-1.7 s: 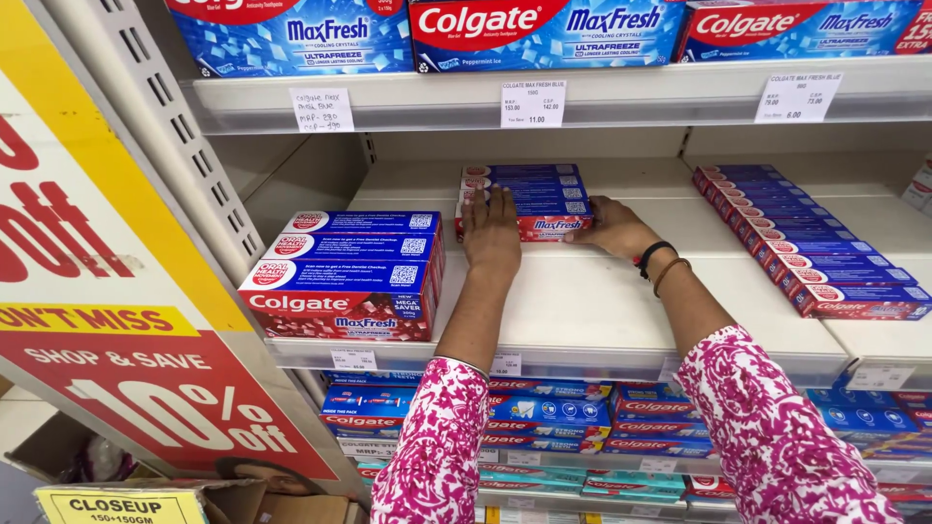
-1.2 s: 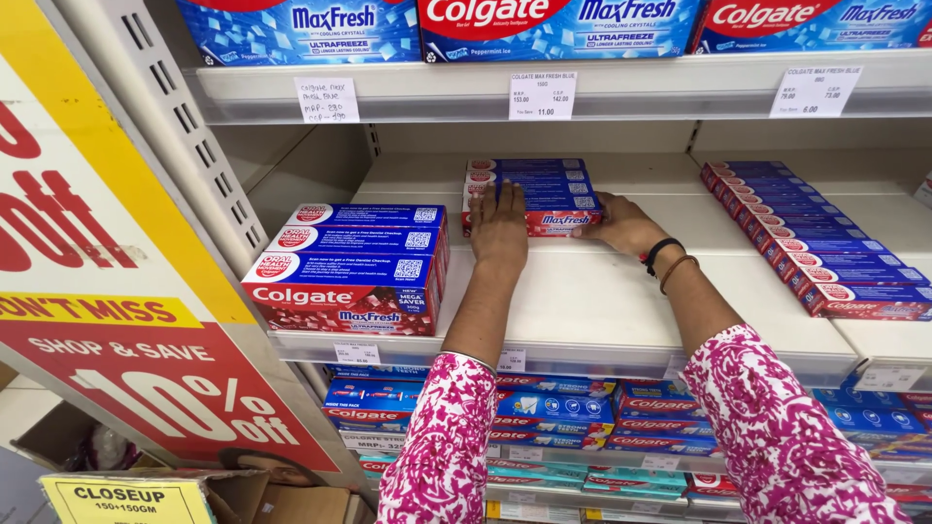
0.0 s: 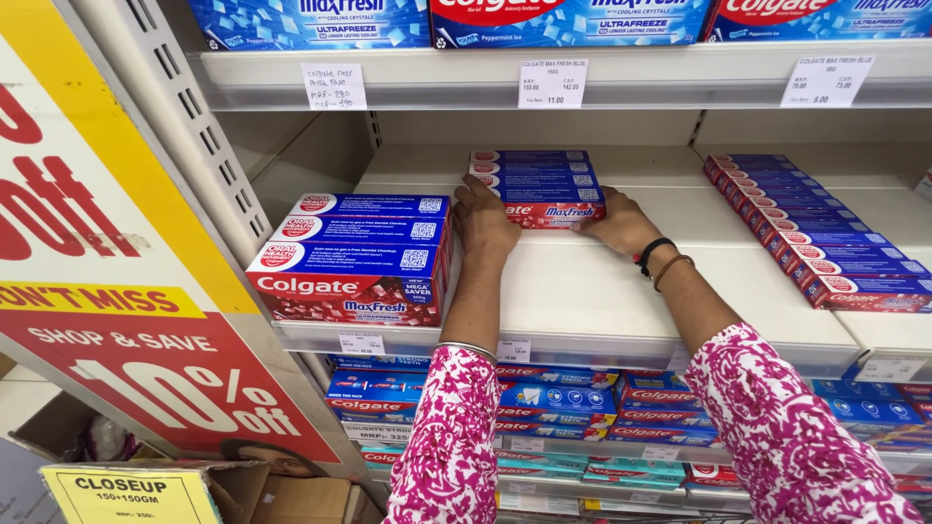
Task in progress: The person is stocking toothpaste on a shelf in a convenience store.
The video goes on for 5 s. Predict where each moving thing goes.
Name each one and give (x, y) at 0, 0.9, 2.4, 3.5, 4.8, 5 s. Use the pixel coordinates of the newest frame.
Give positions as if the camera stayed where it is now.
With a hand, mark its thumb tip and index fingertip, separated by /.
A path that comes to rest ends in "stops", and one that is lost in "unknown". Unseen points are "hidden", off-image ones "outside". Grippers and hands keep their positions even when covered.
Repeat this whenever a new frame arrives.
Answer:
left hand: (514, 228)/(460, 174) (567, 250)/(555, 191) outside outside/(614, 518) outside outside
right hand: (572, 229)/(589, 201) (609, 230)/(627, 190) outside outside outside/(664, 522) outside

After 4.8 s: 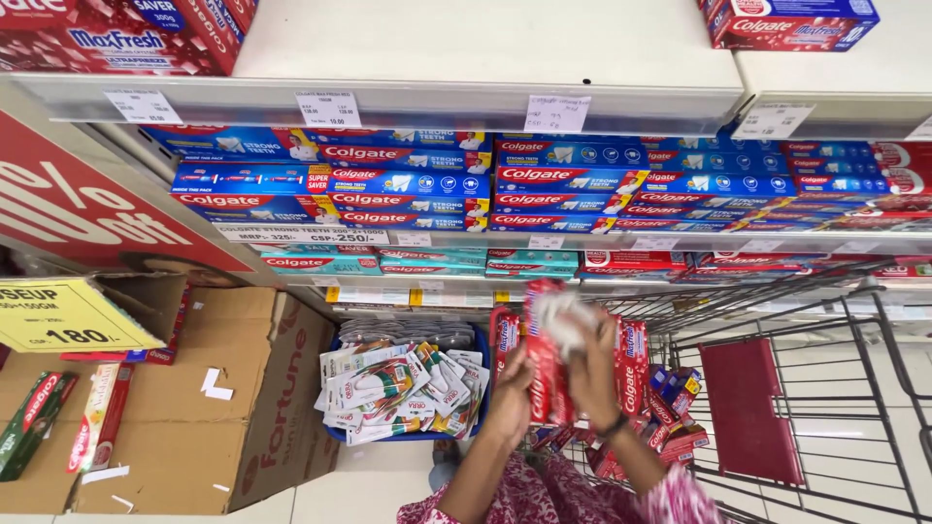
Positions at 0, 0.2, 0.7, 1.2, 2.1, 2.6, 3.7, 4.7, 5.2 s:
red and blue Colgate MaxFresh toothpaste box: (548, 354) (522, 339) (517, 347) (512, 348) (508, 345) (504, 346) outside outside outside
light grey wiping cloth: (565, 323) (533, 385) (533, 394) (593, 383) (553, 346) (548, 369) (560, 338) stops
left hand: (539, 362)/(543, 334) (499, 343)/(509, 323) (501, 347)/(524, 340) (493, 348)/(511, 335) (510, 374)/(495, 337) (502, 378)/(482, 343) (382, 25)/outside outside (412, 3)/outside
right hand: (578, 354)/(567, 316) (552, 404)/(528, 375) (552, 403)/(531, 381) (592, 398)/(577, 374) (569, 353)/(546, 340) (548, 342)/(551, 319) (557, 21)/outside (480, 5)/outside (476, 1)/outside

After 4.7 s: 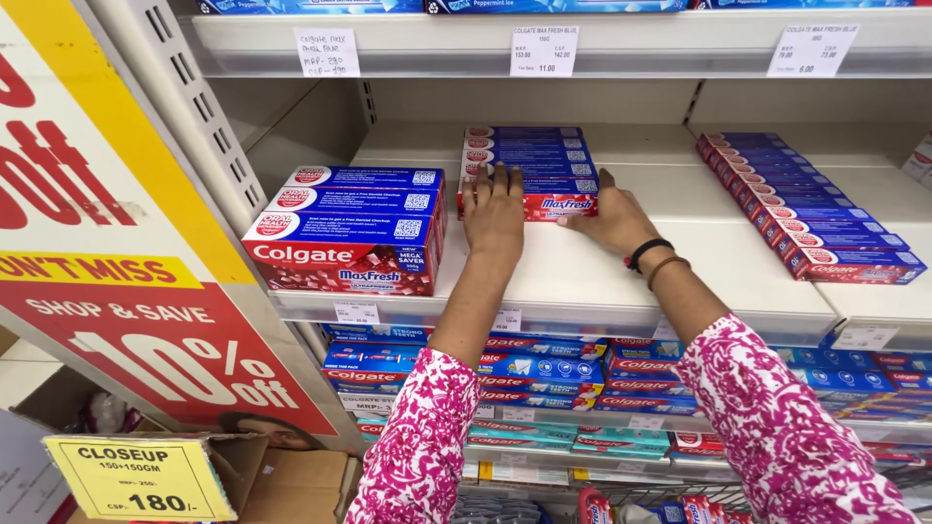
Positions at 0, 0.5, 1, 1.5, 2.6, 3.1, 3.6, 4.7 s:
left hand: (508, 211)/(514, 164) (502, 219)/(509, 169) (553, 197)/(538, 151) (552, 183)/(537, 160) (547, 185)/(531, 161) (544, 185)/(530, 162) (543, 188)/(528, 164) outside
right hand: (559, 225)/(587, 182) (556, 223)/(580, 189) (606, 130)/(586, 154) (580, 128)/(565, 137) (579, 135)/(558, 141) (577, 138)/(557, 145) (577, 140)/(558, 149) outside

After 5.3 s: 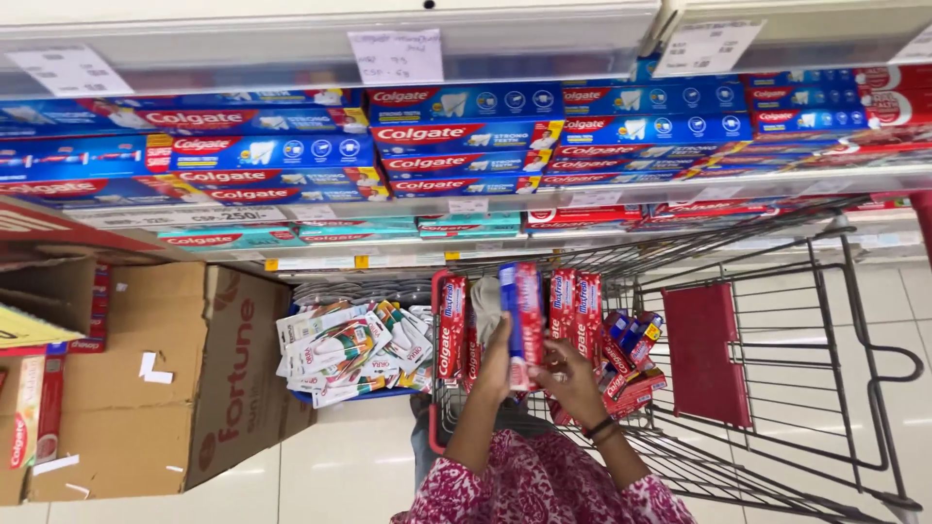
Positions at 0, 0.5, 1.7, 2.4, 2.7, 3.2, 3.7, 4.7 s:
red and blue Colgate MaxFresh toothpaste box: (523, 326) (450, 345) (447, 352) (440, 331) (490, 369) (467, 358) (418, 350) (468, 354)
light grey wiping cloth: (486, 309) (489, 359) (418, 336) (443, 401) (498, 290) (460, 299) (408, 386) (485, 366)
left hand: (508, 316)/(518, 313) (447, 331)/(442, 326) (449, 335)/(469, 321) (431, 321)/(465, 316) (473, 347)/(490, 335) (451, 324)/(475, 329) (419, 334)/(440, 327) (474, 364)/(454, 332)
right hand: (539, 360)/(543, 336) (507, 346)/(511, 324) (456, 345)/(449, 327) (490, 394)/(467, 350) (534, 302)/(520, 270) (497, 324)/(474, 288) (432, 394)/(424, 359) (523, 340)/(500, 317)

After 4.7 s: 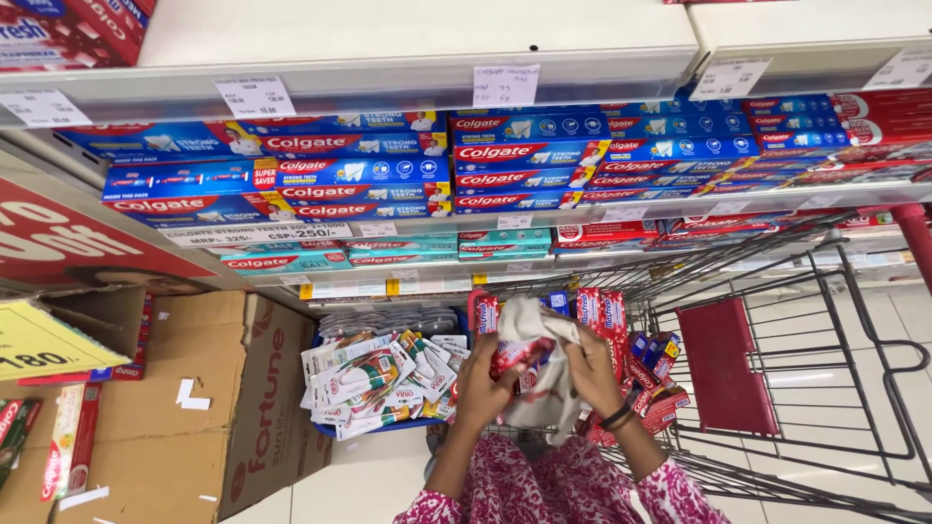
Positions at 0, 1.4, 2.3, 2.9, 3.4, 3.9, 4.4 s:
red and blue Colgate MaxFresh toothpaste box: (521, 357) (470, 199) outside outside outside outside hidden
light grey wiping cloth: (542, 364) (540, 320) stops
left hand: (523, 368)/(502, 340) (393, 238)/(349, 200) outside (323, 2)/outside outside (492, 262)/(503, 248) (582, 363)/(585, 340)
right hand: (567, 344)/(544, 324) (566, 218)/(593, 163) outside outside outside (569, 241)/(565, 222) (598, 370)/(629, 344)

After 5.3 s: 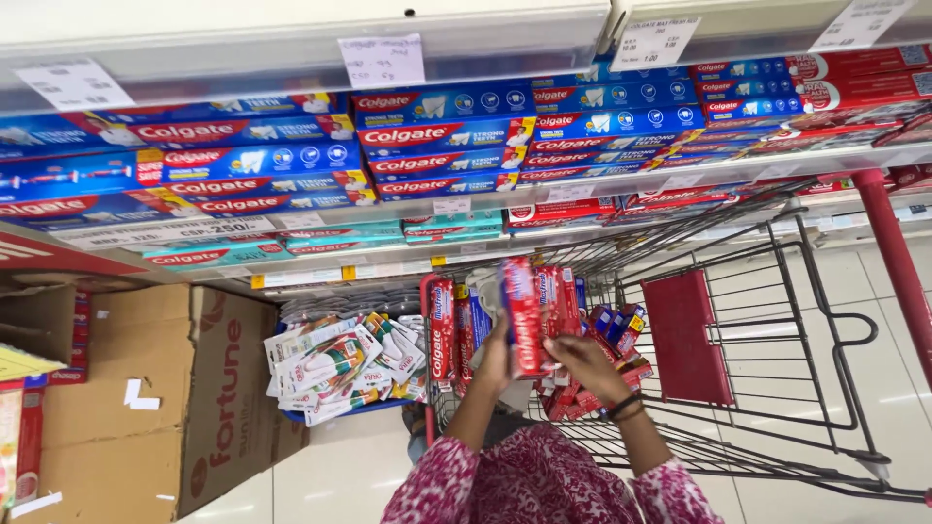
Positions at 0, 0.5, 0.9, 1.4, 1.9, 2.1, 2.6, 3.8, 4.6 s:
red and blue Colgate MaxFresh toothpaste box: (523, 317) (429, 346) (472, 369) (462, 366) (468, 350) (482, 350) (476, 342) (503, 356) (441, 322)
light grey wiping cloth: (486, 291) (483, 339) (454, 312) (438, 334) (457, 332) (497, 333) (488, 308) (523, 308) (434, 383)
left hand: (502, 310)/(535, 309) (416, 334)/(433, 329) (437, 343)/(470, 335) (441, 337)/(463, 336) (455, 345)/(457, 324) (489, 357)/(469, 326) (448, 342)/(471, 343) (495, 372)/(493, 333) (432, 320)/(458, 320)
right hand: (550, 346)/(545, 341) (487, 331)/(484, 312) (465, 340)/(464, 319) (459, 346)/(450, 320) (474, 332)/(469, 323) (503, 302)/(503, 293) (489, 294)/(487, 278) (535, 291)/(539, 271) (458, 358)/(456, 339)

